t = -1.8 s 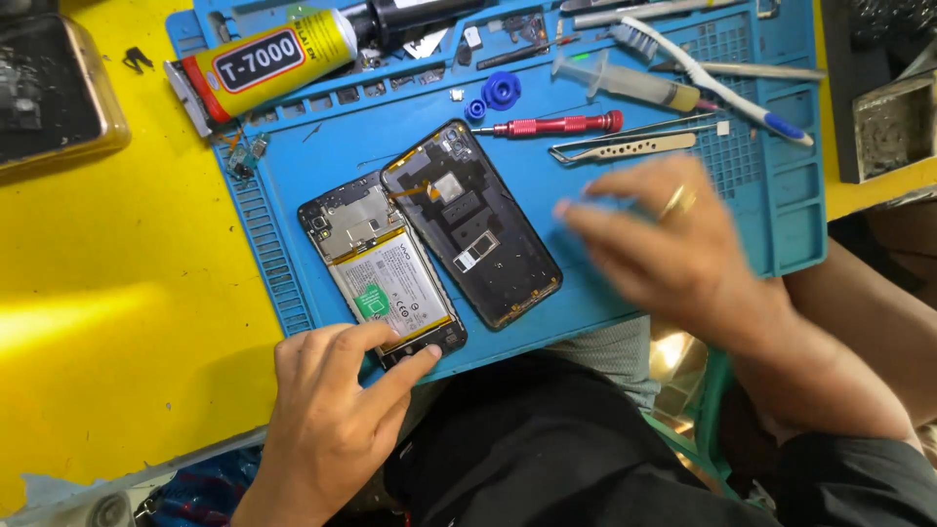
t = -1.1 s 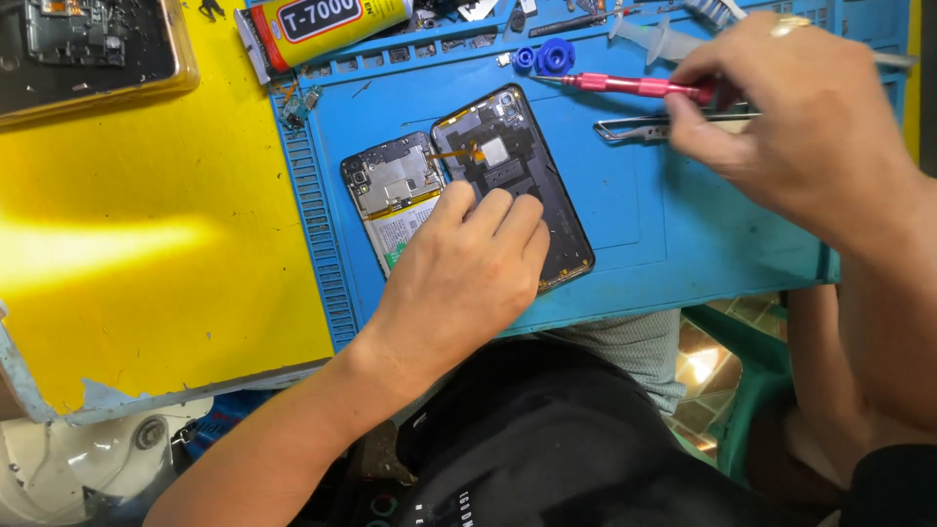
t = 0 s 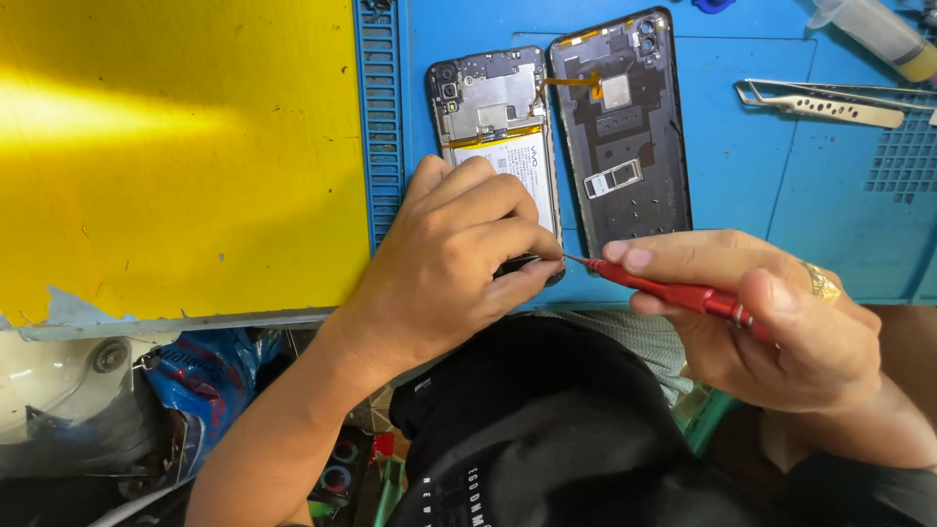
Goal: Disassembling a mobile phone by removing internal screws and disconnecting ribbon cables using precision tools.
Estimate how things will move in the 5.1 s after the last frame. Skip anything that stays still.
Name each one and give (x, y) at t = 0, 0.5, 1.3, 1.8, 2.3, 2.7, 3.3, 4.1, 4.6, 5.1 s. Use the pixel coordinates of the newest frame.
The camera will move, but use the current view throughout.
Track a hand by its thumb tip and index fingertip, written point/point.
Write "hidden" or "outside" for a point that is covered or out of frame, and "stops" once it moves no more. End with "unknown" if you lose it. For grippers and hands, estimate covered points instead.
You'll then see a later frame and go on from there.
red precision screwdriver: (674, 291) (661, 303) (600, 265) (591, 263) (586, 264) (623, 295) (584, 273) (894, 229) (931, 242) (655, 339)
left hand: (564, 261)/(545, 260) (562, 257)/(562, 261) (535, 293)/(541, 268) (534, 303)/(548, 281) (530, 307)/(549, 281) (532, 307)/(550, 284) (528, 301)/(533, 286) (590, 256)/(576, 303) (675, 217)/(668, 226) (560, 285)/(556, 280)
right hand: (653, 294)/(760, 278) (687, 317)/(608, 265) (574, 312)/(608, 275) (576, 322)/(597, 274) (571, 296)/(596, 254) (607, 314)/(572, 300) (566, 305)/(586, 286) (818, 216)/outside (853, 220)/outside (629, 323)/(717, 341)

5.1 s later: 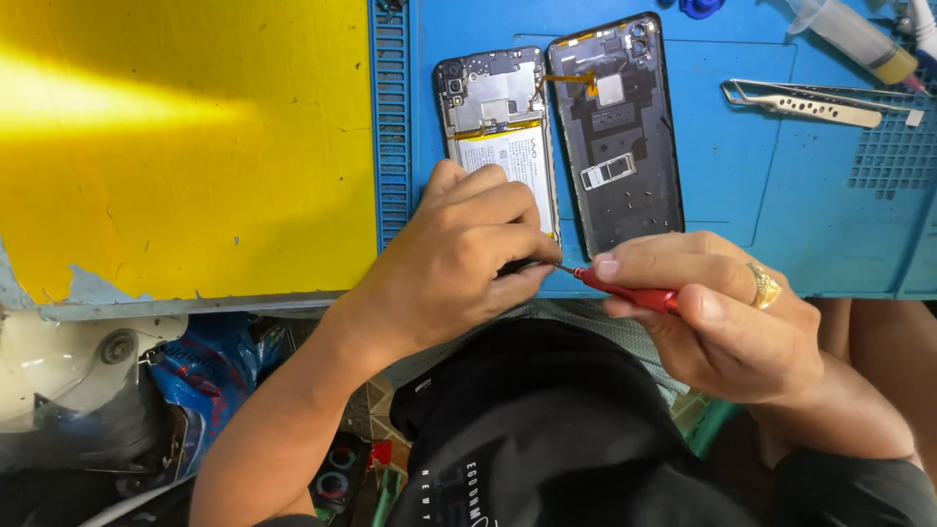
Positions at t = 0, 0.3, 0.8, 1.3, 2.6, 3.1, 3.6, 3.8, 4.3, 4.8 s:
red precision screwdriver: (641, 294) (649, 290) (655, 295) (656, 294) (647, 298) (630, 284) (643, 298) (636, 298) (637, 311) (624, 305)
left hand: (558, 266)/(554, 261) (564, 257)/(567, 266) (574, 262)/(568, 270) (572, 261)/(564, 267) (571, 258)/(544, 270) (571, 243)/(531, 244) (565, 259)/(554, 268) (561, 260)/(553, 268) (548, 267)/(564, 272) (549, 261)/(557, 258)
right hand: (621, 297)/(694, 290) (635, 291)/(703, 287) (635, 289)/(709, 293) (637, 292)/(718, 289) (633, 295)/(678, 301) (639, 287)/(673, 283) (624, 298)/(663, 292) (642, 319)/(655, 306) (648, 333)/(600, 280) (615, 332)/(596, 318)

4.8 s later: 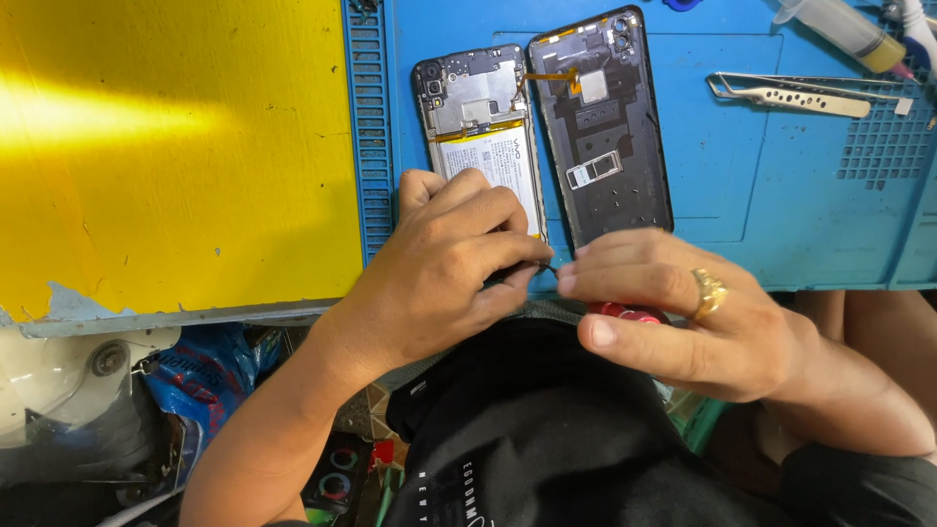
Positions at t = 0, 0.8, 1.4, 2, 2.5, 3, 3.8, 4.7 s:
red precision screwdriver: (612, 309) (578, 280) (587, 282) (604, 300) (792, 228) (861, 173) (587, 292) (594, 302)
left hand: (537, 263)/(544, 259) (504, 256)/(497, 261) (462, 257)/(452, 259) (463, 262)/(448, 260) (514, 224)/(494, 239) (647, 207)/(635, 229) (510, 266)/(502, 268) (513, 260)/(522, 259)
right hand: (604, 335)/(583, 323) (597, 307)/(580, 291) (583, 308)/(576, 296) (584, 309)/(558, 303) (766, 224)/(894, 194) (836, 170)/outside (604, 300)/(639, 281) (585, 308)/(559, 303)

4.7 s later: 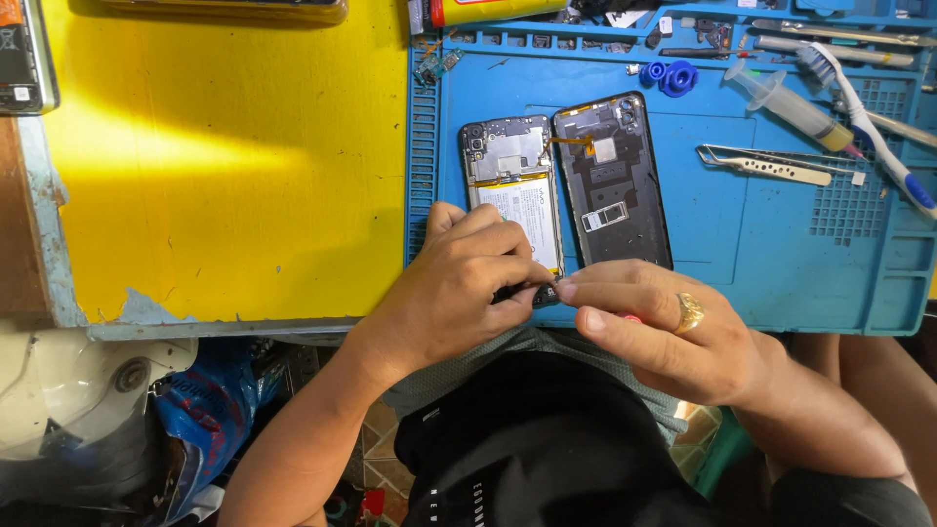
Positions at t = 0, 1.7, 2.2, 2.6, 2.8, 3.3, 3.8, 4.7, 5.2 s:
red precision screwdriver: (612, 313) (573, 287) (573, 292) (573, 295) (573, 297) (645, 284) (819, 212) (613, 321) (614, 330)
right hand: (603, 322)/(585, 310) (633, 306)/(586, 305) (604, 314)/(569, 305) (587, 319)/(566, 310) (606, 310)/(562, 310) (663, 299)/(666, 286) (804, 214)/(892, 180) (616, 319)/(643, 315) (636, 347)/(636, 338)

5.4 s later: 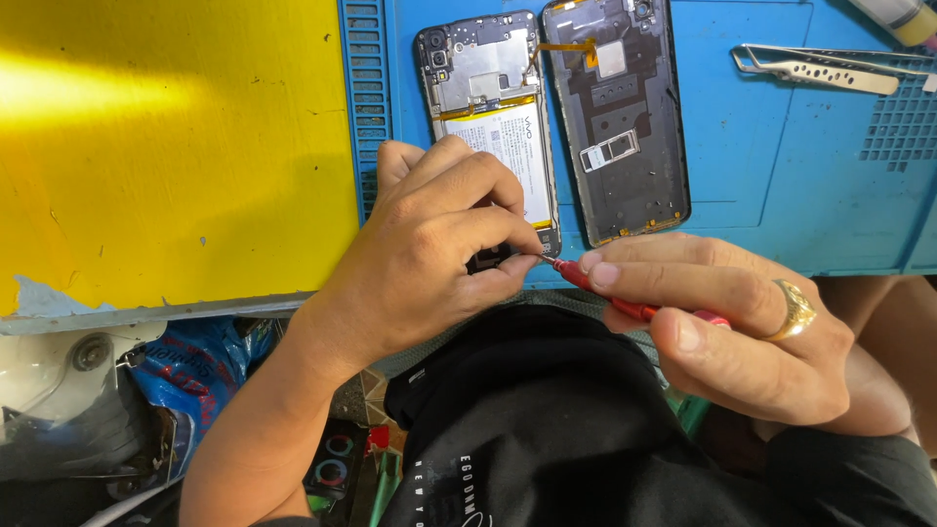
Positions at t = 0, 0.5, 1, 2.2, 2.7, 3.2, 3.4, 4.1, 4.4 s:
red precision screwdriver: (627, 302) (620, 314) (620, 302) (586, 290) (597, 305) (601, 292) (612, 298) (897, 166) (856, 220)
left hand: (542, 247)/(528, 258) (532, 253)/(537, 258) (515, 241)/(519, 234) (507, 248)/(505, 242) (507, 246)/(510, 246) (493, 248)/(513, 238) (498, 254)/(512, 231) (673, 153)/(651, 207) (613, 166)/(587, 172)
right hand: (661, 318)/(664, 325) (637, 343)/(610, 330) (598, 329)/(569, 306) (570, 305)/(552, 305) (572, 312)/(544, 304) (575, 316)/(548, 306) (594, 318)/(561, 308) (865, 173)/outside (787, 219)/outside

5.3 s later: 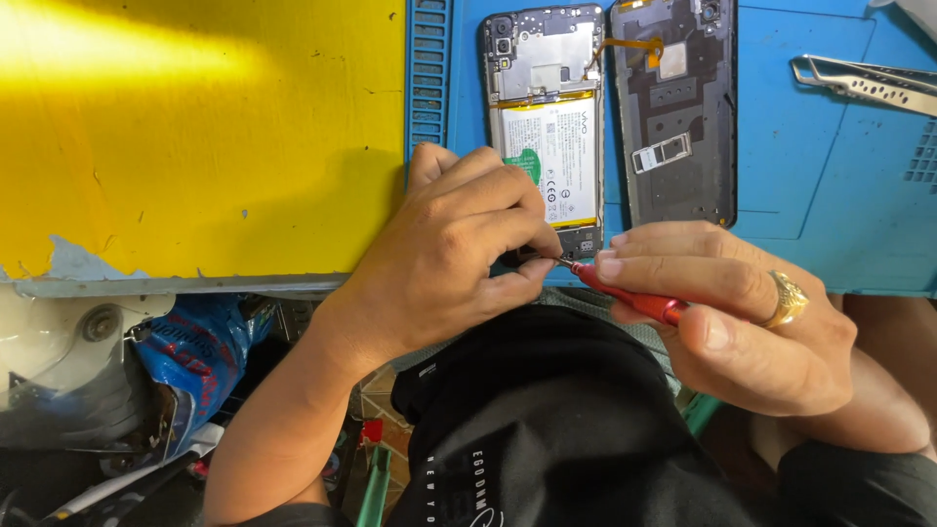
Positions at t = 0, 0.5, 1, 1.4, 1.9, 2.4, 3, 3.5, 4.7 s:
red precision screwdriver: (632, 294) (648, 313) (631, 294) (635, 284) (633, 287) (637, 298) (654, 311) outside (582, 271)
left hand: (554, 251)/(541, 262) (558, 259)/(565, 261) (549, 240)/(548, 234) (547, 242)/(542, 233) (550, 243)/(542, 232) (551, 241)/(546, 234) (532, 242)/(541, 234) (711, 187)/(696, 226) (508, 244)/(494, 247)
right hand: (639, 306)/(679, 315) (655, 347)/(636, 329) (604, 336)/(620, 318) (632, 331)/(629, 305) (624, 332)/(617, 306) (622, 330)/(607, 313) (623, 325)/(610, 332) outside (568, 281)/(629, 270)

